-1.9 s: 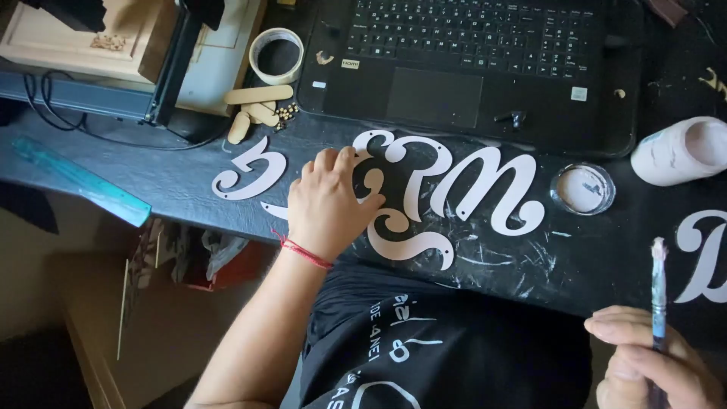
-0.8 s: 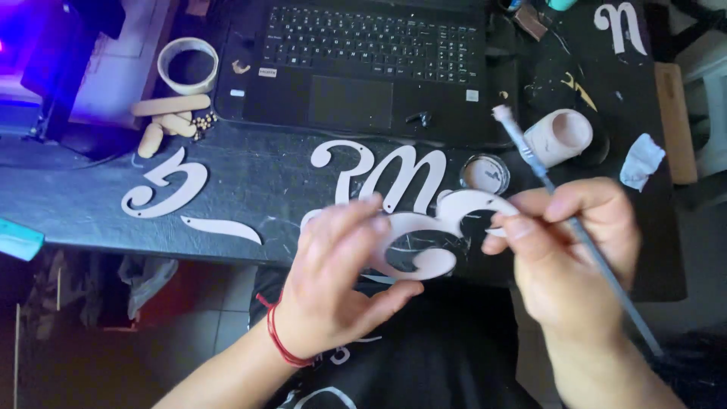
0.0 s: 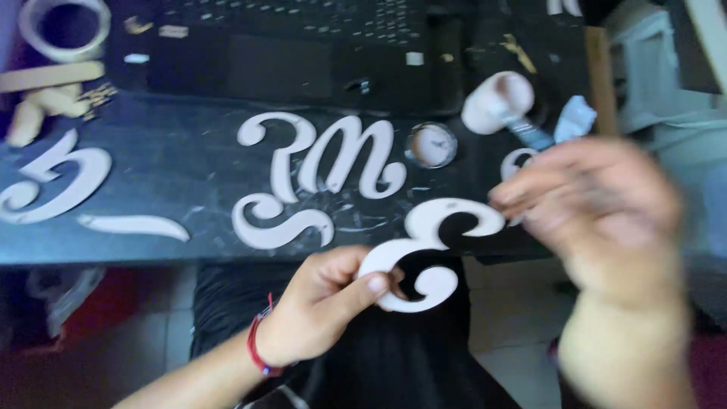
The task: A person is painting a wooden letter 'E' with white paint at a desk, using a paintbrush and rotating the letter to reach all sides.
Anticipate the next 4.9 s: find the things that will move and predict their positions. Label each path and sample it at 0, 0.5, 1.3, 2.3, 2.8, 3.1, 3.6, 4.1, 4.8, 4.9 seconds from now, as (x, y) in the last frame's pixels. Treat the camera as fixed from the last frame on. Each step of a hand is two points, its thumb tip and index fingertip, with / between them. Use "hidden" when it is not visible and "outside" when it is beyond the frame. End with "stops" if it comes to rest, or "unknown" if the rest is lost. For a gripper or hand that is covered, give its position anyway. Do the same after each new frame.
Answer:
white wooden letter E: (418, 242) (410, 236) (401, 236) (465, 212) (455, 217) (455, 220) (453, 221) (448, 221) stops
paintbrush with black handle: (574, 165) (657, 63) (581, 63) (661, 246) (628, 234) (621, 250) (625, 241) (617, 243) (605, 234) (611, 227)
left hand: (384, 281)/(401, 286) (394, 267)/(406, 258) (385, 261)/(395, 258) (440, 252)/(452, 247) (427, 257)/(441, 253) (428, 259)/(441, 256) (424, 261)/(441, 258) (420, 261)/(435, 258) stops
right hand: (534, 207)/(549, 163) (595, 73)/(603, 64) (547, 75)/(559, 71) (661, 252)/(708, 241) (592, 228)/(632, 225) (582, 245)/(622, 240) (584, 239)/(634, 234) (586, 243)/(642, 244) (562, 228)/(607, 219) (581, 223)/(632, 220)

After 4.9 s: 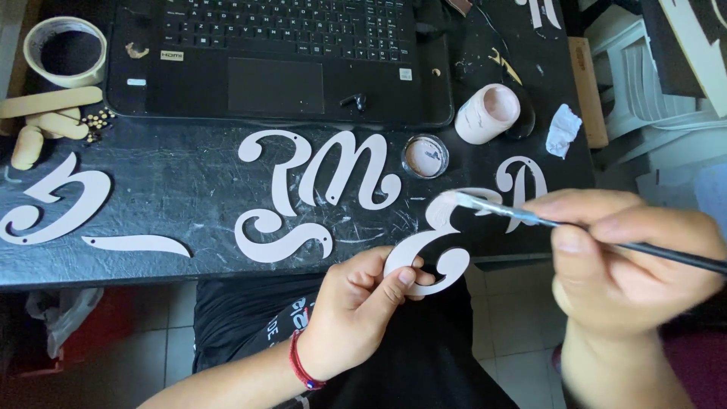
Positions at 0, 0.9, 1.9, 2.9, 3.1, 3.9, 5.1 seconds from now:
paintbrush with black handle: (591, 233) (599, 292) (622, 266) (632, 272) (641, 265) (634, 289) (595, 323)
right hand: (562, 230)/(610, 225) (550, 278)/(612, 279) (593, 256)/(657, 262) (599, 249)/(658, 258) (650, 269)/(695, 276) (619, 274)/(671, 285) (574, 304)/(626, 315)

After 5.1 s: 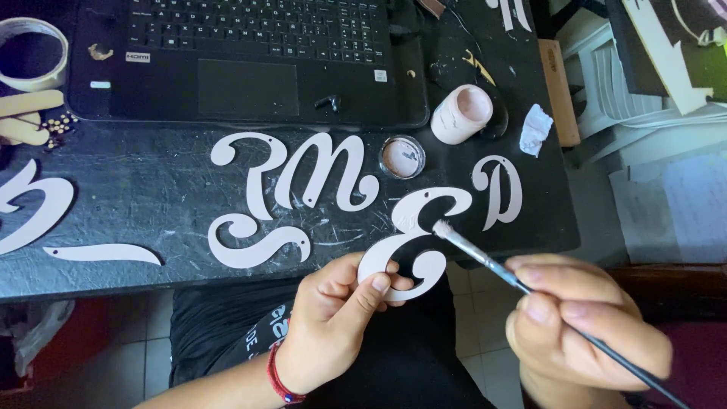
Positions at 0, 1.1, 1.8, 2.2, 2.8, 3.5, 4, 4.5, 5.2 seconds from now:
white wooden letter E: (407, 232) (411, 238) (408, 236) (410, 237) (410, 238) (407, 239) (415, 249) stops
paintbrush with black handle: (560, 317) (596, 291) (586, 271) (575, 284) (614, 294) (612, 274) (613, 228) (584, 186) (534, 144)
left hand: (382, 280)/(397, 269) (387, 286)/(401, 277) (384, 283)/(399, 272) (386, 283)/(401, 276) (384, 283)/(401, 275) (380, 284)/(398, 278) (382, 291)/(402, 283) (381, 294)/(401, 285) (379, 294)/(395, 287)
right hand: (540, 299)/(588, 308) (599, 293)/(640, 300) (599, 271)/(634, 277) (584, 283)/(624, 290) (623, 298)/(674, 312) (613, 274)/(667, 285) (633, 240)/(662, 199) (598, 186)/(616, 141) (501, 177)/(490, 120)

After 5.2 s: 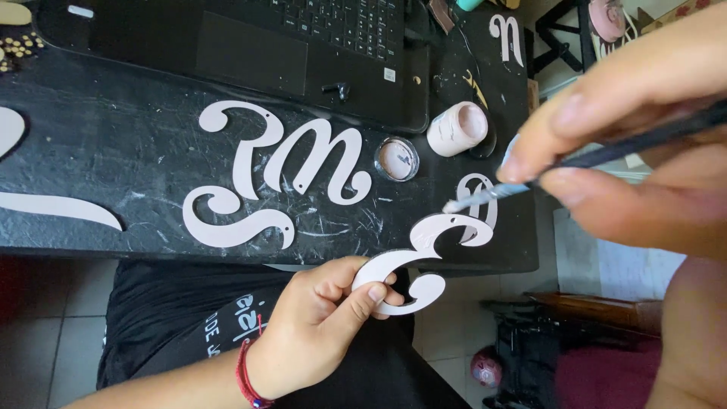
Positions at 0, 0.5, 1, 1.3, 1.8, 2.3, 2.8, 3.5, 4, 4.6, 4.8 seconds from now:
white wooden letter E: (420, 251) (403, 236) (410, 239) (405, 238) stops
paintbrush with black handle: (585, 160) (595, 234) (560, 305) (529, 322) (527, 323) (536, 328) (530, 321) (545, 303) (555, 278) (549, 284) (521, 316)
left hand: (380, 288)/(394, 284) (367, 275)/(382, 271) (372, 281)/(388, 273) (367, 282)/(384, 274) stops
right hand: (541, 187)/(548, 130) (643, 278)/(615, 224) (532, 301)/(587, 307) (503, 313)/(550, 317) (504, 308)/(538, 314) (499, 322)/(542, 319) (497, 307)/(524, 304) (554, 293)/(579, 307) (569, 278)/(567, 280) (548, 290)/(584, 286) (488, 301)/(524, 305)

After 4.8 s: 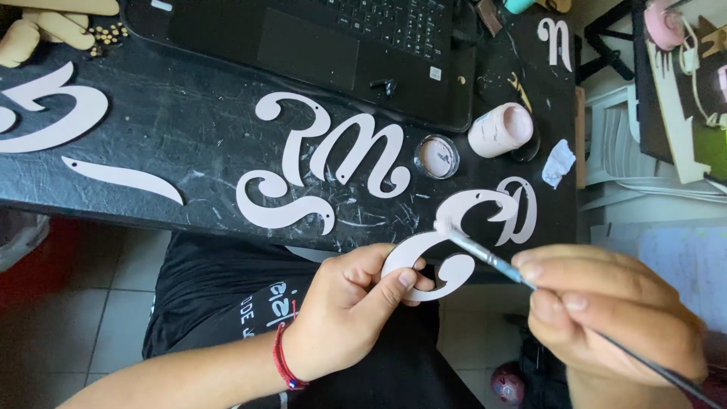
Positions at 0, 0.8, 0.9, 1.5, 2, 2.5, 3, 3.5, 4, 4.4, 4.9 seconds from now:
white wooden letter E: (445, 232) (448, 233) (447, 232) (449, 235) (441, 210) (441, 207) (446, 214) (454, 221) (447, 218) (443, 218) (433, 212)
paintbrush with black handle: (571, 309) (582, 324) (588, 323) (603, 325) (552, 335) (476, 312) (522, 322) (538, 276) (536, 319) (523, 343) (501, 335)
left hand: (409, 272)/(423, 268) (410, 274)/(424, 269) (409, 273)/(423, 268) (411, 272)/(424, 271) (415, 267)/(430, 255) (421, 273)/(438, 268) (419, 270)/(436, 265) (423, 279)/(439, 274) (420, 278)/(434, 269) (417, 274)/(431, 265) (410, 271)/(425, 264)
right hand: (536, 293)/(575, 297) (543, 328)/(582, 315) (566, 326)/(603, 320) (611, 332)/(590, 292) (552, 350)/(586, 361) (463, 321)/(479, 322) (517, 340)/(552, 329) (531, 269)/(534, 267) (513, 311)/(530, 299) (510, 346)/(519, 311) (488, 333)/(520, 321)

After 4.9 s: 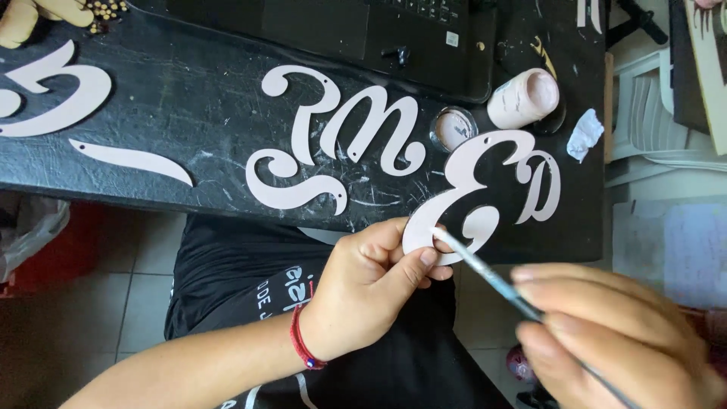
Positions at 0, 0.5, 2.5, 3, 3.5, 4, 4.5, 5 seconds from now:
white wooden letter E: (460, 189) (461, 192) (460, 180) (486, 198) (434, 264) (431, 272) (414, 252) (376, 232)
paintbrush with black handle: (538, 319) (565, 295) hidden (592, 253) (563, 256) (550, 246) (551, 230) (724, 131)
left hand: (436, 252)/(451, 245) (433, 261)/(444, 238) (436, 253)/(429, 233) (441, 289)/(447, 238) (432, 287)/(436, 254) (433, 292)/(437, 250) (420, 266)/(416, 233) (381, 247)/(375, 213)
right hand: (522, 317)/(562, 304) (555, 309)/(590, 302) (664, 309)/(622, 277) (529, 238)/(570, 242) (497, 261)/(540, 257) (481, 254)/(522, 244) (494, 230)/(522, 222) (725, 118)/(692, 98)

